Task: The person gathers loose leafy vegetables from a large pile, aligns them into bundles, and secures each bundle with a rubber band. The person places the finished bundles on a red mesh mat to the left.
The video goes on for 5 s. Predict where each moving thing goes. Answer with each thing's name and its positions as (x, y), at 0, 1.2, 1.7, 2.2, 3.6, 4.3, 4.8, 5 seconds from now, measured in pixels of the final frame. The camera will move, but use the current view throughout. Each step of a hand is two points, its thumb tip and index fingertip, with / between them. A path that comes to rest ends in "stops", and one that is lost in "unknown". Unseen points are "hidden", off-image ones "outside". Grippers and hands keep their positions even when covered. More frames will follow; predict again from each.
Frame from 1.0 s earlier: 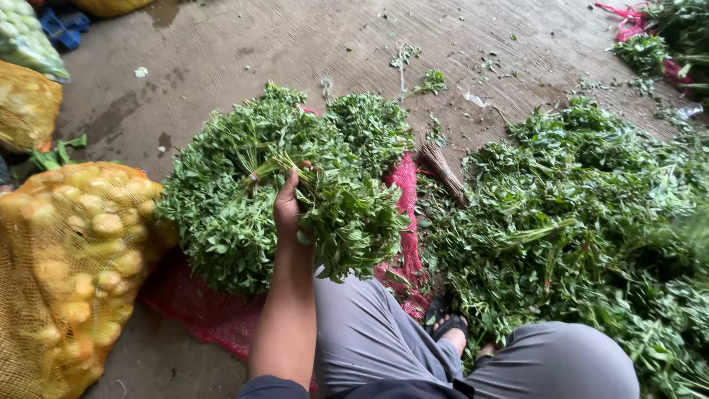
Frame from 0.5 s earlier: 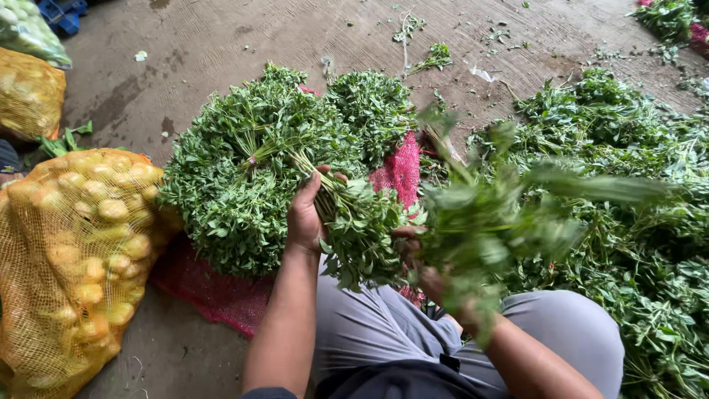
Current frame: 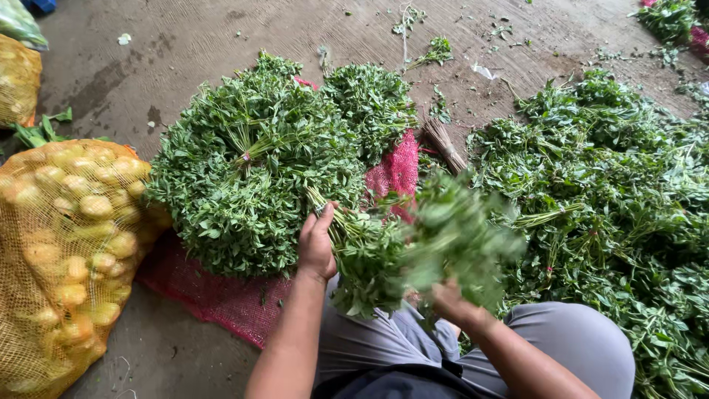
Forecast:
leafy green bundle: (363, 253) (354, 250) (378, 188) (374, 75) (391, 101) hidden hidden hidden
leafy green bundle: (460, 238) (487, 200) (586, 190) (575, 192) (412, 243) (415, 285) (376, 275) (378, 273)
left hand: (326, 205)/(335, 201) (311, 218)/(322, 219) (339, 177)/(343, 179) (348, 118)/(321, 128) (402, 198)/(407, 194) (444, 253)/(447, 238) (384, 229)/(388, 220) (381, 224)/(385, 219)
right hand: (415, 273)/(408, 270) (461, 267)/(456, 262) (600, 247)/(600, 254) (587, 243)/(593, 239) (475, 248)/(475, 235) (491, 257)/(511, 236) (601, 295)/(606, 277) (652, 386)/(657, 381)

